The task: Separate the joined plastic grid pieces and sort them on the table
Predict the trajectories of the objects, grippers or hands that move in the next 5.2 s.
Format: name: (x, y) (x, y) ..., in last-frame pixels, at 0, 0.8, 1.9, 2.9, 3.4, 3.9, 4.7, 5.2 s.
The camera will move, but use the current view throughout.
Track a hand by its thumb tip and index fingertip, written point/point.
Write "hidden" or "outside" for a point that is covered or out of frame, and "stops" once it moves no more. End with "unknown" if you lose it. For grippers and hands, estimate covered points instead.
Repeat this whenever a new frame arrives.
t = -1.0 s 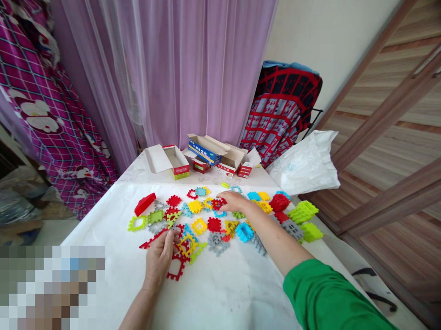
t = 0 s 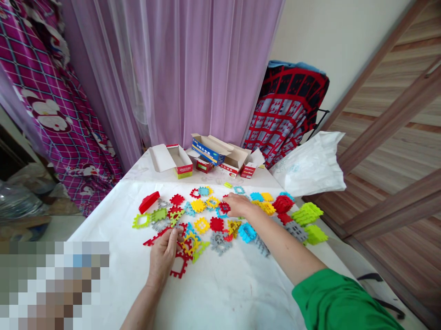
red toothed round piece: (224, 208) (229, 199) hidden hidden (229, 200) stops
red toothed ring piece: (195, 193) (195, 193) (195, 193) (200, 186) (211, 196) (209, 194) (229, 197) (228, 198)
right hand: (229, 214)/(223, 205) (225, 195)/(234, 192) (214, 193)/(212, 192) (201, 189)/(199, 186) (216, 190)/(211, 187) (205, 199)/(213, 194) (237, 200)/(227, 192) (235, 204)/(226, 198)

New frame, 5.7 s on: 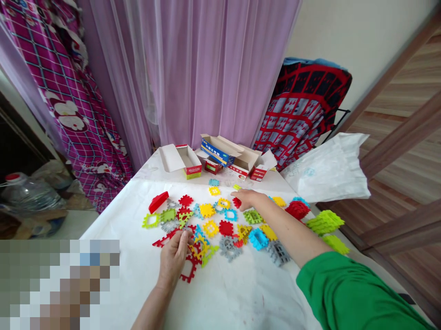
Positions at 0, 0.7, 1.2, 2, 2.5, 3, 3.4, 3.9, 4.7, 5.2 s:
red toothed grid piece: (185, 201) (184, 200) (211, 187) (302, 222) (297, 221) (300, 224) stops
red square grid piece: (226, 228) (226, 228) (226, 228) (226, 228) (226, 228) (226, 228) (226, 228) (223, 225) (224, 200) (224, 198)
left hand: (189, 231)/(193, 237) (182, 228)/(186, 232) (183, 228)/(184, 230) unknown
right hand: (241, 209)/(231, 199) (188, 206)/(185, 202) (215, 185)/(210, 181) (314, 223)/(305, 216) (305, 231)/(299, 226) (311, 227)/(304, 222) (266, 215)/(257, 211) (224, 232)/(226, 230) (227, 195)/(223, 196) (226, 198)/(222, 193)

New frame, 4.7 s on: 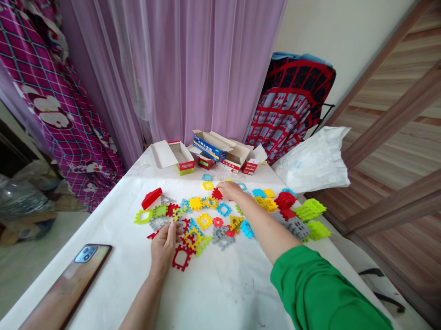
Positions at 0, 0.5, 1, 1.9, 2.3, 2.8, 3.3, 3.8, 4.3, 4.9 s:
red square grid piece: (173, 209) (173, 209) (173, 209) (172, 203) (175, 204) (182, 187) (222, 180) (219, 192) stops
left hand: (177, 222)/(181, 226) (177, 222)/(182, 227) (159, 219)/(166, 223) (160, 219)/(168, 222) (161, 219)/(168, 223) (161, 219)/(169, 223) (163, 219)/(171, 223) (166, 219)/(172, 223) (166, 219)/(172, 224) (161, 219)/(169, 222)
right hand: (220, 188)/(216, 190) (218, 192)/(215, 188) (206, 190)/(202, 190) (176, 206)/(176, 208) (174, 214)/(177, 202) (186, 185)/(182, 190) (225, 179)/(221, 176) (223, 187)/(218, 186) (222, 198)/(214, 190) (202, 219)/(196, 213)

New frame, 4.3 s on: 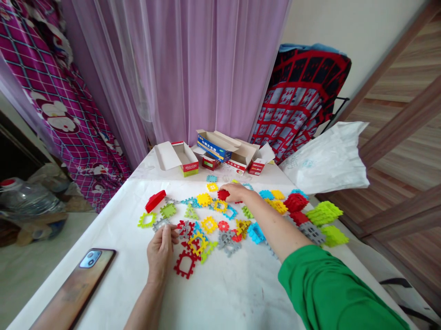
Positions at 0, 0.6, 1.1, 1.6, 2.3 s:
red square frame piece: (185, 264) (185, 264) (179, 256) (168, 241) (180, 255)
left hand: (169, 224)/(176, 228) (164, 224)/(173, 227) (186, 254)/(182, 234) (169, 244)/(163, 232) (185, 260)/(180, 240)
right hand: (228, 200)/(219, 192) (207, 224)/(201, 217) (204, 233)/(199, 229) (213, 252)/(204, 251) (216, 246)/(208, 244)

